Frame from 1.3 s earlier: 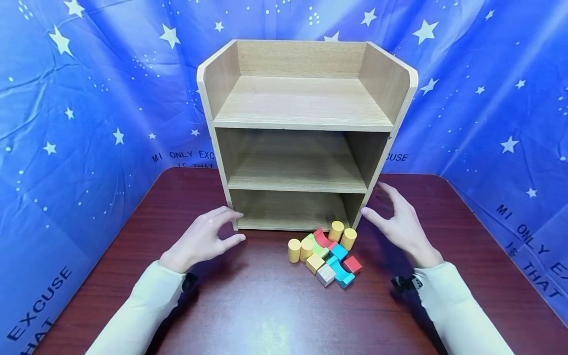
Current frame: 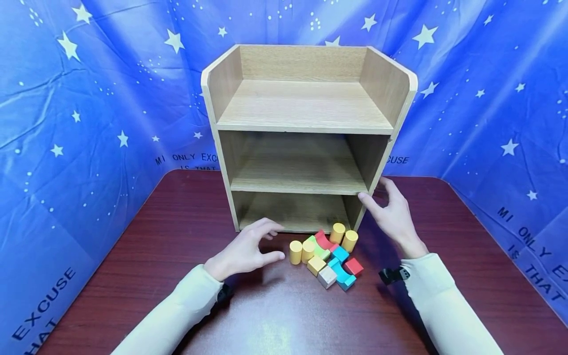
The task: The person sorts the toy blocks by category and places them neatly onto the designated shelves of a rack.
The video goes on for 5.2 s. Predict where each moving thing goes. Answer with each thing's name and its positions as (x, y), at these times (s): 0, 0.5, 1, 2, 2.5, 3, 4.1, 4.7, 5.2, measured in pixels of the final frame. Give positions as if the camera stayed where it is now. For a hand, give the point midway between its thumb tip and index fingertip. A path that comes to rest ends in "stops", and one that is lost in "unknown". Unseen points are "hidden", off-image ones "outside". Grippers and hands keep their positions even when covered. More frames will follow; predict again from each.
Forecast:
yellow cylinder block: (296, 252) (296, 252) (296, 252) (297, 252) (297, 253) (296, 253) (293, 247) (292, 243) (292, 241)
left hand: (288, 244) (295, 246) (299, 244) (302, 251) (300, 254) (300, 256) (297, 250) (297, 244) (298, 241)

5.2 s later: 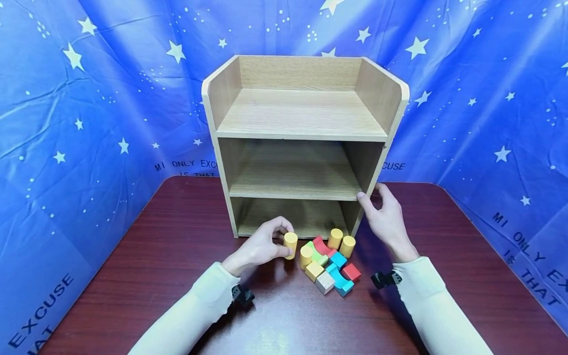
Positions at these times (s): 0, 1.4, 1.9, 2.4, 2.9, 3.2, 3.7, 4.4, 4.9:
yellow cylinder block: (290, 246) (299, 231) (304, 226) (309, 219) (317, 210) (324, 200) (332, 181) (347, 157) (353, 132)
left hand: (296, 246) (304, 231) (310, 225) (315, 218) (324, 209) (331, 198) (339, 177) (356, 150) (362, 125)

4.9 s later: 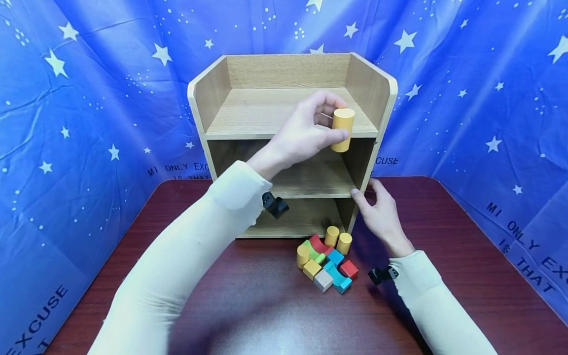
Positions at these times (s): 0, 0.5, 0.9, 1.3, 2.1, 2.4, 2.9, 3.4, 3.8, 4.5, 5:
yellow cylinder block: (342, 129) (348, 115) (352, 110) stops
left hand: (351, 121) (357, 104) (361, 100) (359, 100) (356, 97) (352, 92) (338, 99) (329, 123) (331, 159) (322, 201) (317, 216)

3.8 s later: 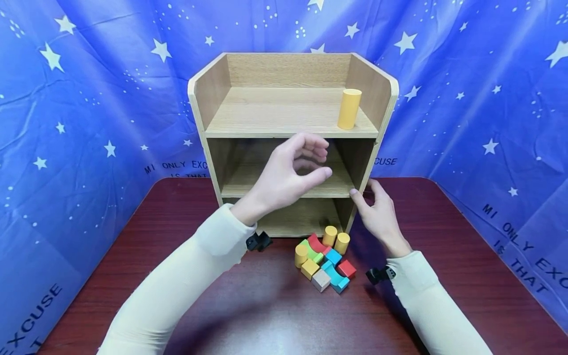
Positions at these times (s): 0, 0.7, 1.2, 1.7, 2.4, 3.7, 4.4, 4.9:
left hand: (333, 159) (322, 201) (317, 216) (308, 228) (304, 238) (306, 249) (307, 253) (307, 254)

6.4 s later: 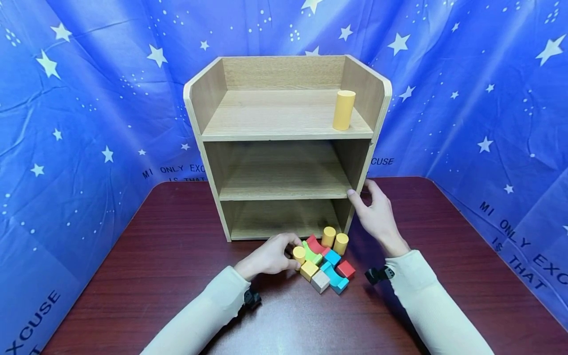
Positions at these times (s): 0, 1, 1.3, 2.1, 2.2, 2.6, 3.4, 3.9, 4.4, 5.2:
yellow cylinder block: (299, 257) (299, 253) (300, 252) (301, 248) (301, 248) (301, 247) (301, 244) (301, 242) (298, 236) (295, 217)
left hand: (305, 261) (305, 255) (306, 253) (307, 250) (307, 249) (307, 248) (307, 243) (307, 242) (305, 235) (301, 216)

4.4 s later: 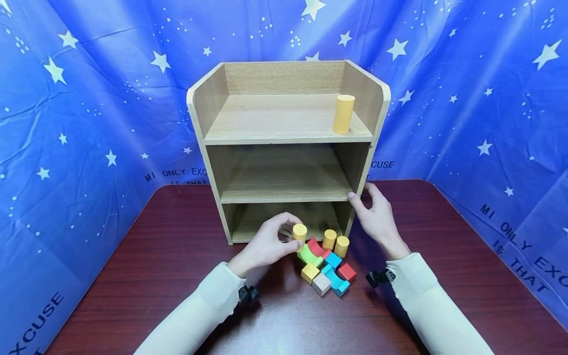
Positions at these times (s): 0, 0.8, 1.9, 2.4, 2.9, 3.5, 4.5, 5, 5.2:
yellow cylinder block: (299, 238) (296, 219) (292, 194) (297, 184) (303, 167) (306, 144) (306, 119) (305, 115) (304, 114)
left hand: (306, 237) (302, 218) (299, 193) (304, 180) (310, 162) (315, 137) (312, 110) (312, 106) (311, 105)

